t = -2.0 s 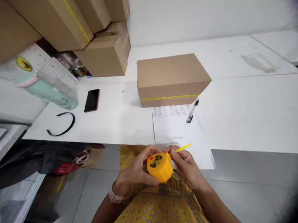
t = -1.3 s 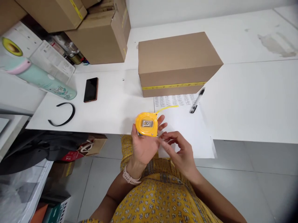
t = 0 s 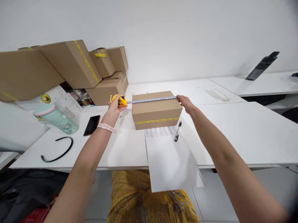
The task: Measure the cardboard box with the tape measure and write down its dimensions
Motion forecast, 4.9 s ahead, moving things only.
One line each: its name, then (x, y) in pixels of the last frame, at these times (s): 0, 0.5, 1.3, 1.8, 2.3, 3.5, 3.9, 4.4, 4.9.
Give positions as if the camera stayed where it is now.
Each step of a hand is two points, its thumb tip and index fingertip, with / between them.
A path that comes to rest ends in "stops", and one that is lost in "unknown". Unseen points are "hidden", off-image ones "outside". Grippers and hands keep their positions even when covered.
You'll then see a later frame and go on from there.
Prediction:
yellow tape measure: (119, 102) (123, 102) (122, 104) (134, 141) (157, 165) (178, 140) (153, 137) (127, 124) (146, 139)
cardboard box with yellow tape: (156, 110) (156, 110) (156, 110) (156, 110) (156, 110) (156, 110) (156, 110) (155, 110) (154, 102)
left hand: (122, 94)/(115, 96) (127, 94)/(121, 98) (125, 97)/(116, 99) (131, 141)/(132, 136) (158, 171)/(155, 162) (175, 129)/(174, 130) (151, 133)/(150, 126) (125, 119)/(128, 118) (145, 137)/(146, 129)
right hand: (176, 97)/(177, 100) (171, 99)/(174, 102) (171, 98)/(174, 102) (178, 83)/(178, 90) (159, 94)/(161, 100) (155, 92)/(158, 93) (169, 76)/(166, 81) (172, 100)/(172, 96) (167, 87)/(163, 90)

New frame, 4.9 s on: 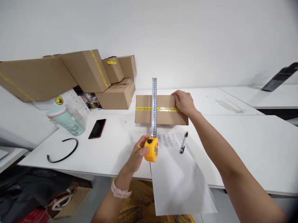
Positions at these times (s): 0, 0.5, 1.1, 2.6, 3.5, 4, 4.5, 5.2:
yellow tape measure: (151, 149) (161, 165) (165, 163) (156, 192) (130, 148) stops
cardboard box with yellow tape: (161, 110) (159, 110) (158, 110) (163, 119) stops
black and clear pen: (184, 142) (184, 142) (184, 142) (184, 142) (208, 146) (221, 153) (195, 160) (191, 151)
white paper sheet with writing: (180, 173) (180, 173) (180, 173) (180, 173) (175, 167) (187, 167) (185, 170) (185, 169)
left hand: (150, 147)/(152, 138) (158, 162)/(162, 152) (165, 165)/(163, 152) (155, 206)/(145, 164) (162, 184)/(159, 154) (162, 178)/(169, 158) (164, 178)/(167, 159) (163, 177)/(165, 161)
right hand: (175, 95)/(171, 98) (172, 96)/(164, 93) (171, 96)/(162, 95) (171, 174)/(169, 169) (209, 147)/(204, 142) (213, 152)/(223, 154) (185, 150)/(185, 154) (173, 148)/(173, 149)

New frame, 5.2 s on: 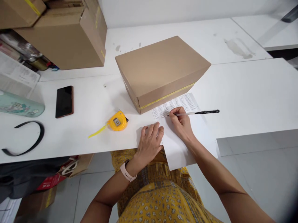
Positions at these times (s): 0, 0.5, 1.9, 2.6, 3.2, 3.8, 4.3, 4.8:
black and clear pen: (194, 113) (199, 112) (202, 113) (180, 118) (191, 114) (183, 116) (179, 117) (181, 115)
right hand: (171, 113)/(171, 114) (176, 111)/(176, 113) (177, 110)/(181, 115) (160, 119)/(166, 122) (169, 115)/(173, 119) (163, 116)/(167, 120) stops

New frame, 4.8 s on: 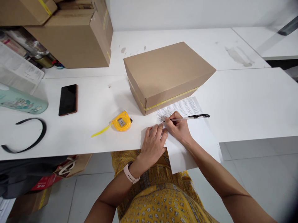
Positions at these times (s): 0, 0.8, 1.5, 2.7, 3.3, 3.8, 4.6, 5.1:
yellow tape measure: (122, 122) (122, 122) (122, 122) (122, 122) (122, 122) (122, 122) (159, 150) (97, 86)
black and clear pen: (186, 118) (186, 118) (187, 118) (187, 117) (191, 117) (218, 113) (228, 120) (228, 120)
left hand: (164, 143)/(166, 130) (163, 143)/(166, 130) (163, 143)/(165, 130) (164, 143)/(166, 130) (164, 144)/(166, 130) (162, 147)/(161, 134) (170, 166)/(168, 147) (93, 81)/(99, 83)
right hand: (165, 118)/(170, 123) (166, 118)/(171, 123) (166, 118)/(171, 122) (167, 118)/(172, 122) (170, 116)/(174, 121) (221, 109)/(214, 102) (184, 147)/(173, 157) (253, 44)/(245, 57)

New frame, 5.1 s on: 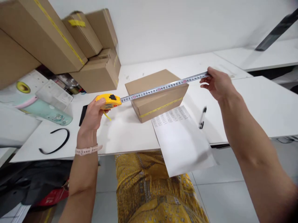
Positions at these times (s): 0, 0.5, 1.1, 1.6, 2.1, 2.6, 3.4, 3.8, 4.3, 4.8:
yellow tape measure: (108, 102) (117, 97) (119, 99) (119, 100) (117, 99) (145, 135) (179, 110) (173, 112) (128, 114) (146, 121)
cardboard box with yellow tape: (156, 95) (156, 95) (156, 95) (156, 95) (156, 95) (156, 95) (156, 95) (156, 95) (147, 92) (145, 91)
left hand: (106, 98)/(109, 99) (118, 91)/(120, 94) (119, 92)/(122, 94) (119, 92)/(122, 97) (115, 92)/(119, 96) (143, 131)/(146, 119) (182, 99)/(174, 104) (177, 101)/(169, 105) (133, 111)/(123, 107) (147, 113)/(148, 114)
right hand: (207, 68)/(205, 75) (173, 74)/(175, 80) (171, 77)/(172, 82) (166, 75)/(172, 80) (168, 75)/(172, 80) (161, 64)/(165, 70) (143, 75)/(149, 76) (145, 67)/(149, 72) (173, 83)/(171, 83) (164, 73)/(161, 76)

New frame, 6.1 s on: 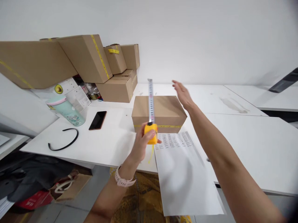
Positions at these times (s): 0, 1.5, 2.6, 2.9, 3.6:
yellow tape measure: (151, 133) (163, 147) (164, 174) (163, 174) (165, 194)
cardboard box with yellow tape: (159, 114) (158, 105) (157, 115) (155, 114) (158, 115)
left hand: (154, 129)/(153, 126) (169, 145)/(165, 138) (172, 190)/(164, 162) (171, 191)/(164, 162) outside/(163, 170)
right hand: (176, 85)/(171, 85) (175, 91)/(165, 86) (172, 105)/(172, 98) (177, 118)/(174, 113) (189, 166)/(186, 160)

